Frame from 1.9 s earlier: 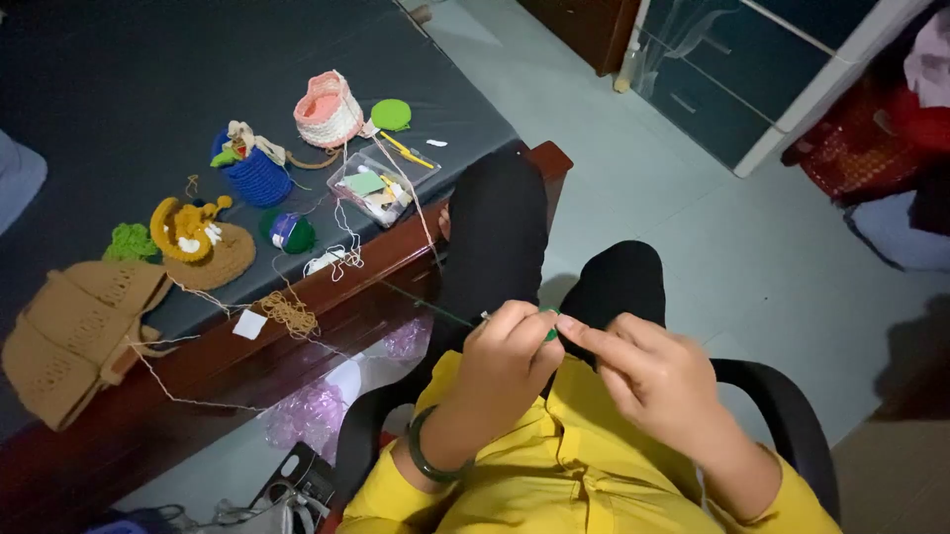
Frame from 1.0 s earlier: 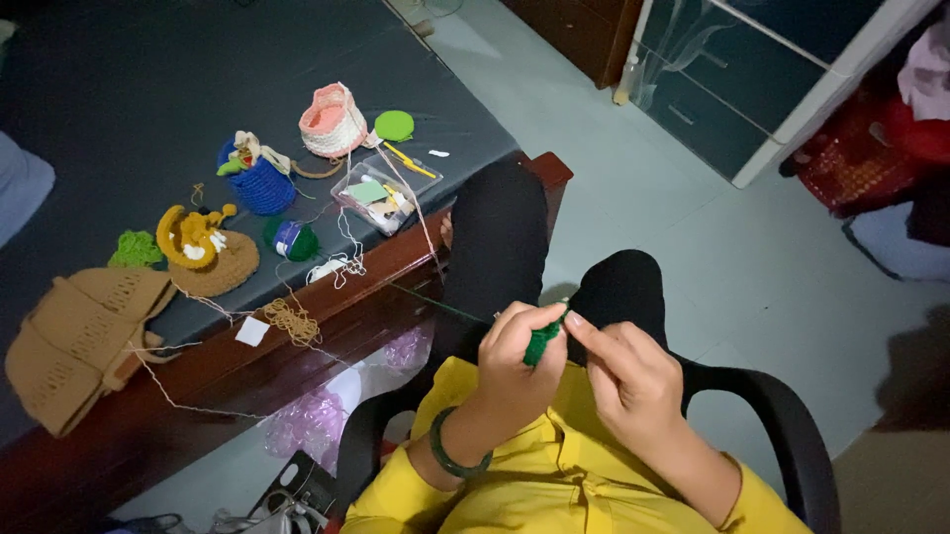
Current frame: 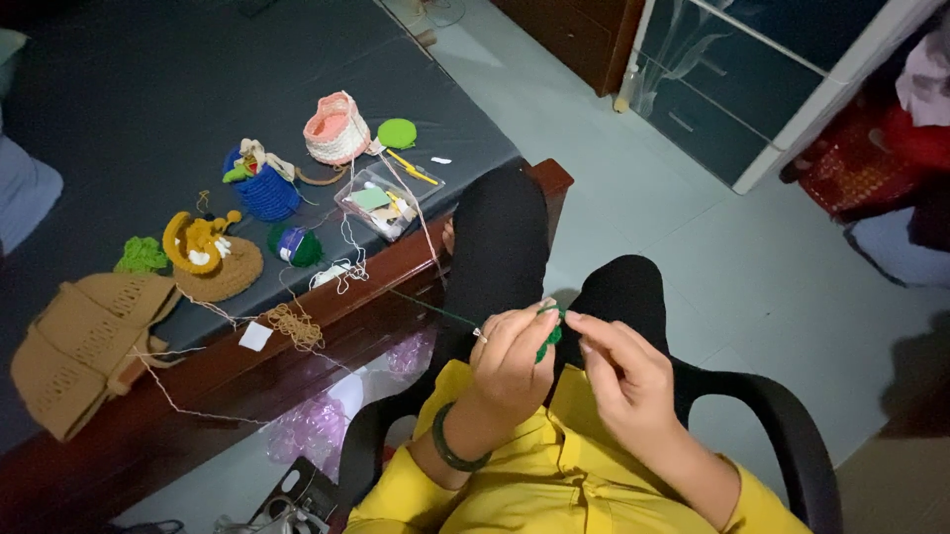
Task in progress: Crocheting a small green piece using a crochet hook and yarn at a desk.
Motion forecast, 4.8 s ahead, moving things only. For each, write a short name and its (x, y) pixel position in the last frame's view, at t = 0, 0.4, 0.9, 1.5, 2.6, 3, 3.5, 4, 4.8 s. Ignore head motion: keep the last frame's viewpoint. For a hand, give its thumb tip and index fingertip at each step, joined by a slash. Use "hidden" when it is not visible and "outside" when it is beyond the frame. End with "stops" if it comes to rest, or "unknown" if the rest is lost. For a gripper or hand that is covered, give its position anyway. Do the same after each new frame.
yellow-handled crochet hook: (579, 332) (582, 337) (604, 334) (595, 345) (589, 343) (588, 341) (587, 343) (587, 327) (595, 333)
left hand: (546, 327)/(551, 315) (552, 329)/(557, 324) (541, 329)/(556, 310) (559, 335)/(565, 336) (548, 344)/(561, 335) (547, 346)/(558, 330) (546, 345)/(565, 339) (552, 328)/(563, 314) (559, 331)/(567, 311)
right hand: (589, 344)/(572, 320) (584, 345)/(575, 323) (629, 342)/(573, 318) (602, 350)/(573, 318) (613, 361)/(574, 337) (611, 356)/(569, 335) (613, 359)/(567, 338) (602, 345)/(572, 319) (604, 341)/(577, 313)

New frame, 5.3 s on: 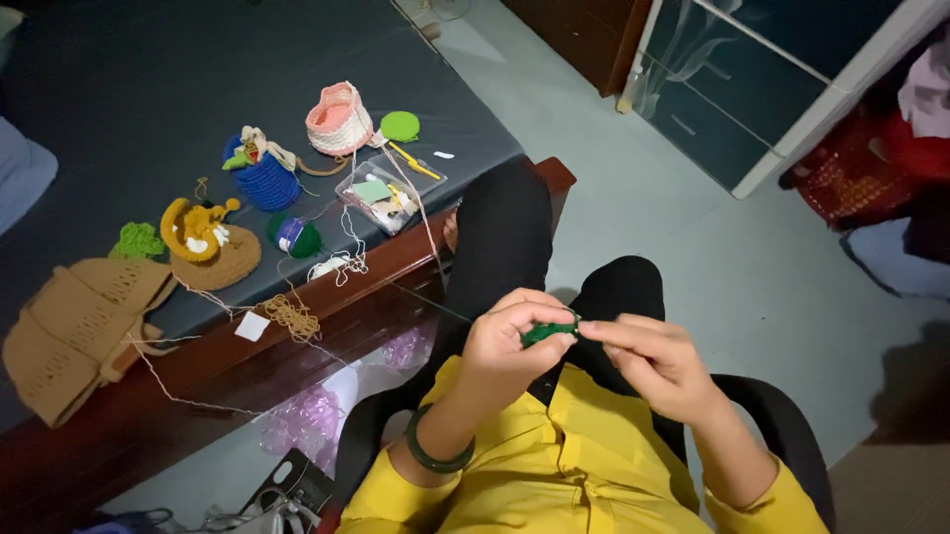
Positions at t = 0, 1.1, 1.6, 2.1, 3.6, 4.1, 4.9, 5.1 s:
small dark green crochet piece: (548, 332) (543, 338) (541, 338) (543, 327) (556, 323) (553, 327) (564, 332) (565, 343)
left hand: (566, 337)/(573, 317) (558, 335)/(568, 317) (556, 334)/(567, 320) (558, 322)/(565, 304) (571, 329)/(567, 293) (562, 330)/(566, 300) (574, 335)/(576, 307) (565, 344)/(574, 314)

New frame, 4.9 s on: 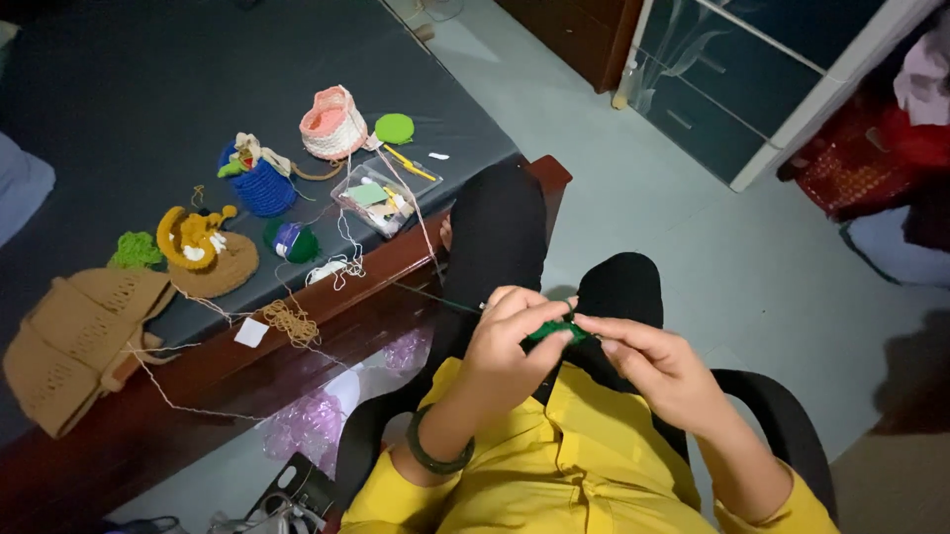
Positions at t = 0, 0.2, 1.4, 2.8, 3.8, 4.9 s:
small dark green crochet piece: (557, 331) (558, 342) (549, 349) (557, 332) (563, 335) (567, 348)
left hand: (567, 334)/(569, 305) (558, 343)/(566, 313) (547, 333)/(570, 305) (561, 330)/(542, 274) (561, 330)/(587, 301) (561, 340)/(562, 293)
right hand: (617, 347)/(583, 324) (615, 351)/(582, 332) (614, 362)/(576, 344) (618, 337)/(580, 318) (607, 352)/(576, 333) (614, 347)/(607, 342)

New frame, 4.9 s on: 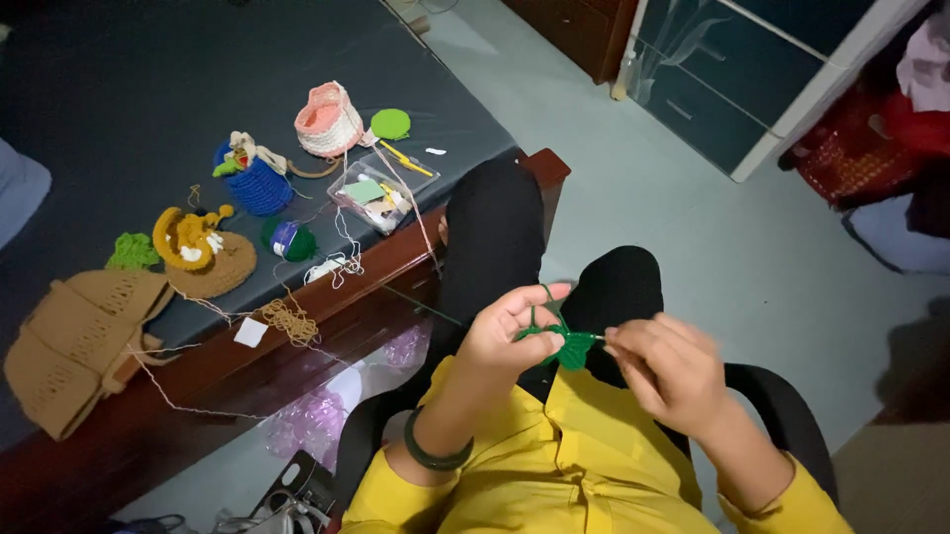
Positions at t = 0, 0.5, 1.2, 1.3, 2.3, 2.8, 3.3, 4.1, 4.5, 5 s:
left hand: (559, 338)/(560, 290) (559, 342)/(573, 300) (576, 335)/(588, 309) (578, 328)/(593, 306) (557, 345)/(565, 297) (557, 352)/(570, 305) (555, 350)/(571, 308) (579, 335)/(598, 319) (566, 341)/(562, 284) (556, 352)/(561, 297)
right hand: (613, 345)/(606, 340) (622, 354)/(610, 356) (607, 347)/(582, 331) (605, 340)/(588, 318) (615, 347)/(607, 346) (614, 349)/(603, 345) (617, 357)/(600, 349) (604, 343)/(590, 323) (605, 344)/(596, 338) (611, 353)/(599, 349)

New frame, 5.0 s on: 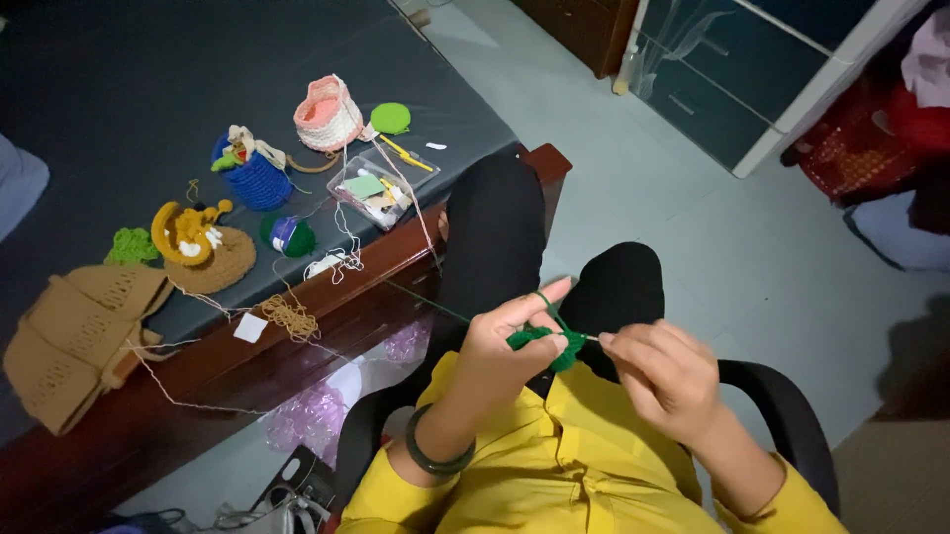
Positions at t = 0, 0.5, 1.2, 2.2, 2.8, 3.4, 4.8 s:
left hand: (558, 349)/(563, 293) (561, 346)/(573, 302) (569, 343)/(593, 313) (561, 348)/(570, 291) (563, 354)/(580, 300) (575, 343)/(599, 322) (560, 349)/(580, 297)
right hand: (614, 349)/(601, 345) (621, 354)/(600, 346) (609, 352)/(582, 340) (618, 353)/(606, 347) (619, 355)/(593, 328) (611, 354)/(588, 342) (615, 355)/(588, 333)

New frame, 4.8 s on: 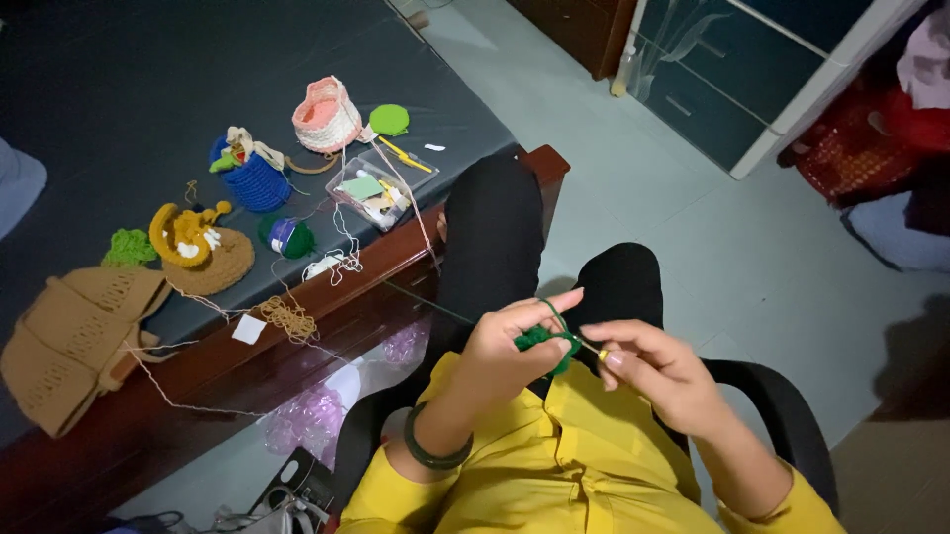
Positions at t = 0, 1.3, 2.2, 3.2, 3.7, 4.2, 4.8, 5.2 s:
small dark green crochet piece: (548, 346) (556, 340) (544, 351) (566, 340) (571, 346) (585, 316) (595, 321) (588, 333)
yellow-handled crochet hook: (603, 355) (595, 331) (595, 346) (612, 337) (598, 341) (624, 316) (627, 321) (611, 328)
left hand: (559, 348)/(578, 296) (566, 336)/(559, 280) (548, 349)/(565, 298) (576, 353)/(590, 305) (584, 363)/(575, 271) (536, 318)/(544, 292) (475, 260)/(471, 271) (579, 342)/(588, 276)
right hand: (613, 353)/(586, 332) (601, 343)/(596, 330) (621, 353)/(603, 352) (623, 338)/(597, 314) (607, 342)/(589, 323) (635, 319)/(616, 293) (635, 323)/(619, 297) (620, 329)/(601, 306)

